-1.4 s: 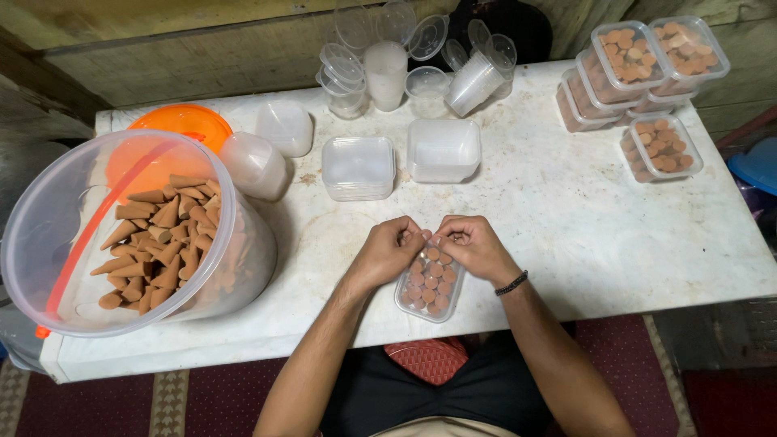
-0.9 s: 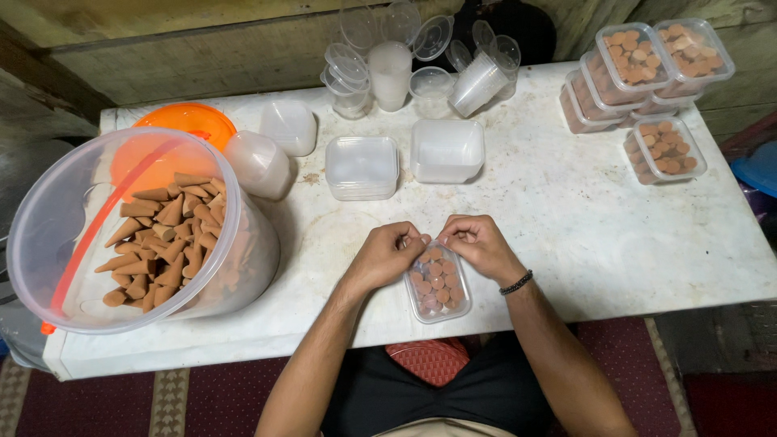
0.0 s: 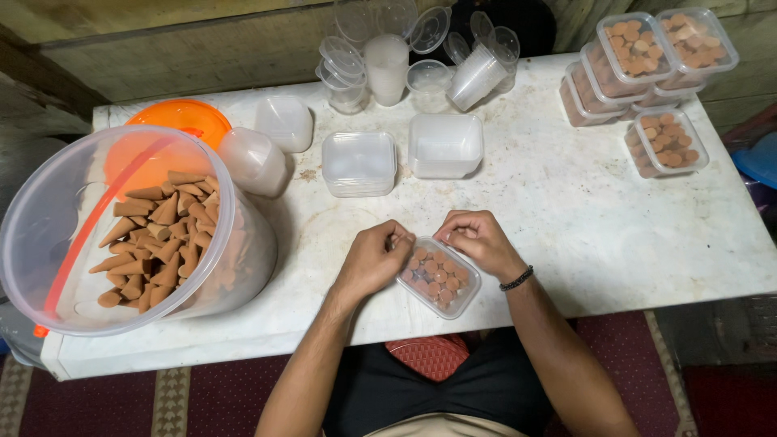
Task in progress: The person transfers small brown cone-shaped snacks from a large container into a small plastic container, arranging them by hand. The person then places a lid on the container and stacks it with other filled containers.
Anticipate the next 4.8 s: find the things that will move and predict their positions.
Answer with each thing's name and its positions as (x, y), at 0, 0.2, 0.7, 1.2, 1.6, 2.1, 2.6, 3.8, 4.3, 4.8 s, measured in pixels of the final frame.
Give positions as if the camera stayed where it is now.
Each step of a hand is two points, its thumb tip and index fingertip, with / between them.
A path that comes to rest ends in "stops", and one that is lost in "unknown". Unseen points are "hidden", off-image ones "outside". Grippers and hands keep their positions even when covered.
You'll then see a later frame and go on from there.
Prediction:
small clear lidded container of brown cones: (437, 277) (438, 276) (438, 276) (436, 273) (436, 271) (433, 271) (434, 272) (437, 272) (475, 241) (608, 210)
left hand: (409, 239)/(410, 246) (421, 234)/(424, 241) (424, 233)/(424, 241) (413, 238)/(410, 247) (421, 240)/(418, 250) (423, 235)/(420, 248) (435, 232)/(429, 245) (453, 319)/(415, 234) (453, 257)/(432, 223) (604, 246)/(582, 194)
right hand: (445, 235)/(434, 241) (442, 241)/(434, 244) (442, 243)/(433, 244) (444, 238)/(437, 243) (443, 240)/(437, 244) (455, 229)/(440, 229) (448, 235)/(439, 232) (448, 274)/(441, 232) (486, 281)/(496, 245) (613, 248)/(623, 225)

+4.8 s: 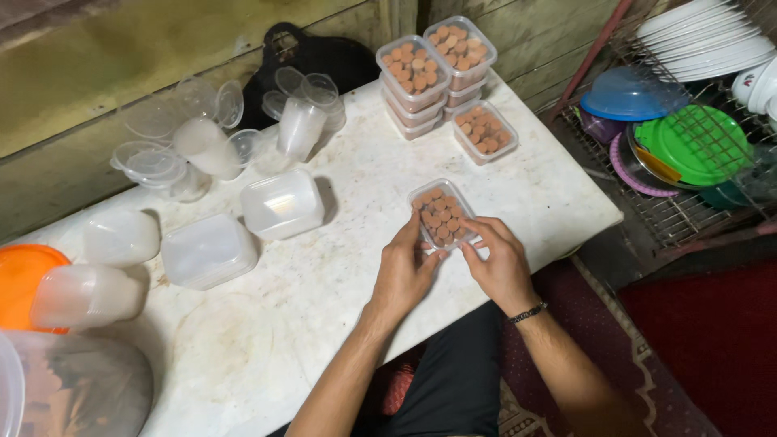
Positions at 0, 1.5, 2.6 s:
small clear lidded container of brown cones: (442, 215) (444, 152) (445, 152)
left hand: (444, 251)/(415, 209) (445, 182)/(417, 151) (447, 185)/(414, 154)
right hand: (463, 244)/(460, 222) (466, 178)/(471, 160) (490, 176)/(525, 141)

